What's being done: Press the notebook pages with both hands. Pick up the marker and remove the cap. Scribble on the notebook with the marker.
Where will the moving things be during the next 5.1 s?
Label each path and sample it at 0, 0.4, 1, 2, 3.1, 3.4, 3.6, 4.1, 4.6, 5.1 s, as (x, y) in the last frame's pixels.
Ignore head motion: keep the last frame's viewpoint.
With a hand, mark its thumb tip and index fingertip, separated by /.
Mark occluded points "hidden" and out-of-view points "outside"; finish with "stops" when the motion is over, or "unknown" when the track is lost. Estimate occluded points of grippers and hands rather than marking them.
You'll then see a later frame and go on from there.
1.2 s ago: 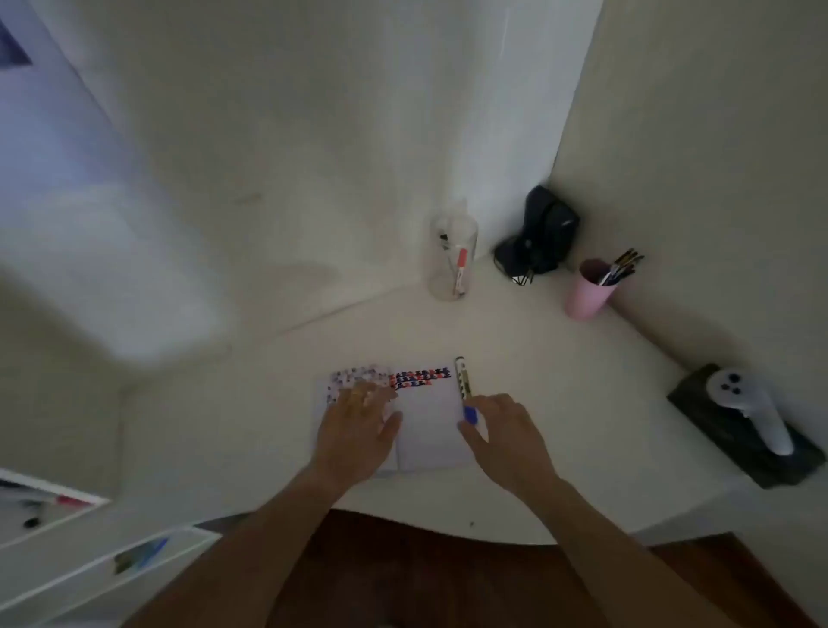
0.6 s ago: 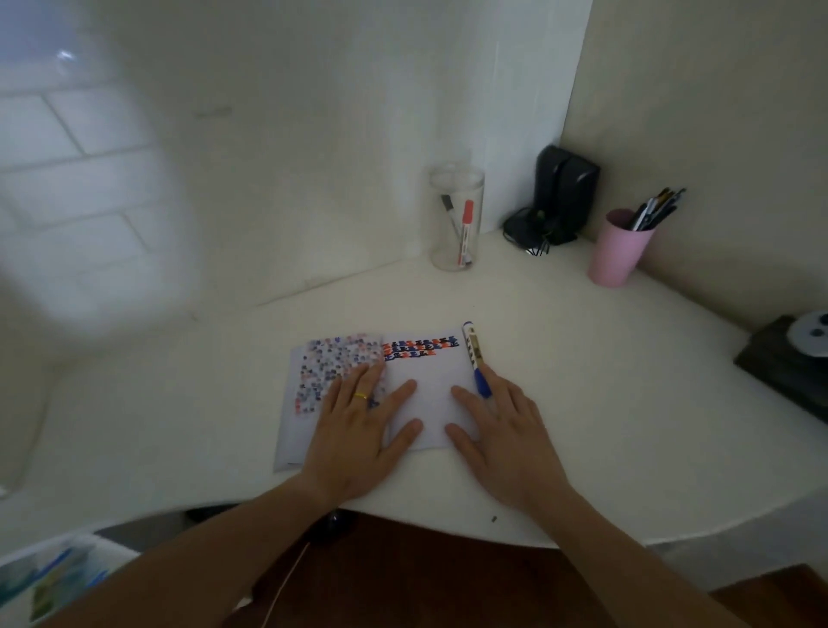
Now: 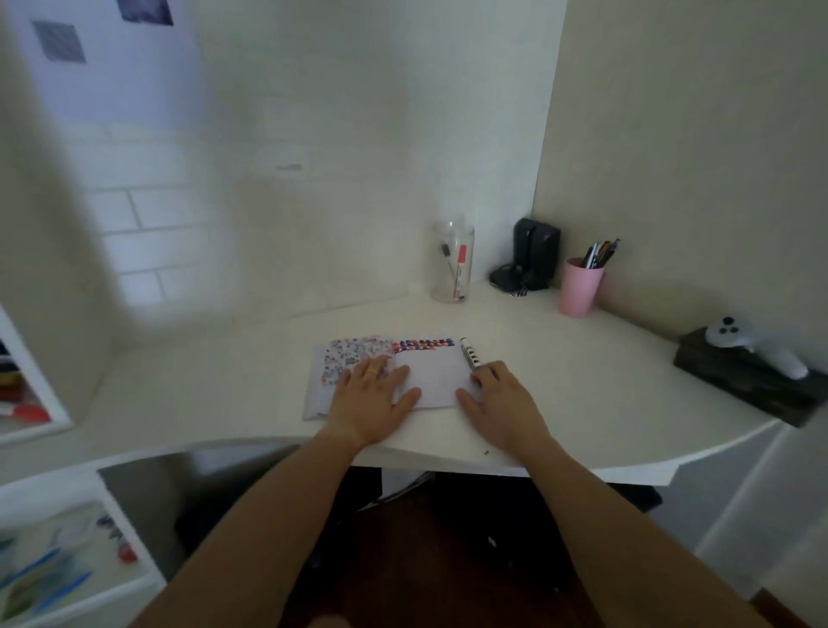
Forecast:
white marker with blue end: (471, 355) (469, 353) (473, 317) (466, 321) (466, 315) (515, 300) (495, 307) (481, 335) stops
blue marker cap: (478, 367) (479, 368) (441, 333) (421, 323) (424, 318) (397, 302) (420, 318) (408, 327) stops
left hand: (416, 389)/(402, 367) (418, 384)/(408, 372) (410, 326)/(412, 331) (425, 323)/(422, 327) (421, 322)/(415, 313) (386, 304)/(387, 307) (413, 312)/(415, 324) (417, 354)/(416, 330) stops
right hand: (463, 394)/(477, 386) (472, 368)/(479, 364) (448, 326)/(445, 318) (434, 311)/(431, 319) (434, 303)/(425, 309) (490, 285)/(480, 292) (468, 293)/(460, 301) (448, 331)/(447, 334) (447, 337)/(446, 338) (448, 338)/(448, 339)

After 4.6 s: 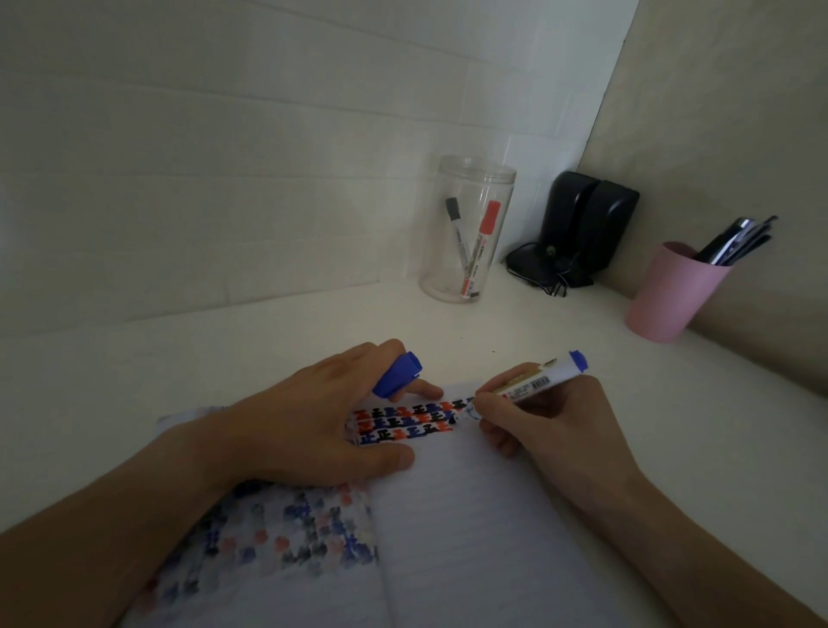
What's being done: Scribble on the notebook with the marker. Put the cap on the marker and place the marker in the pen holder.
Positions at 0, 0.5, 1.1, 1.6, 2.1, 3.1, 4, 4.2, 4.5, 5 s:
white marker with blue end: (525, 386) (531, 386) (528, 388) (537, 382) (556, 356) (517, 367) (489, 399) (496, 376) (518, 354) (504, 109)
blue marker cap: (397, 374) (398, 376) (398, 375) (399, 377) (403, 367) (424, 366) (417, 367) (440, 378) (504, 359) (543, 43)
left hand: (417, 453)/(412, 384) (420, 453)/(410, 391) (418, 450)/(421, 384) (418, 452)/(424, 385) (404, 377)/(420, 380) (428, 376)/(425, 353) (425, 387)/(426, 350) (416, 383)/(418, 327) (395, 389)/(400, 387) (389, 381)/(400, 387)
right hand: (482, 398)/(480, 401) (484, 401)/(485, 404) (482, 403)/(480, 404) (485, 397)/(489, 402) (525, 362)/(513, 354) (507, 374)/(494, 351) (466, 411)/(469, 376) (480, 401)/(468, 355) (500, 371)/(488, 340) (526, 98)/(557, 17)

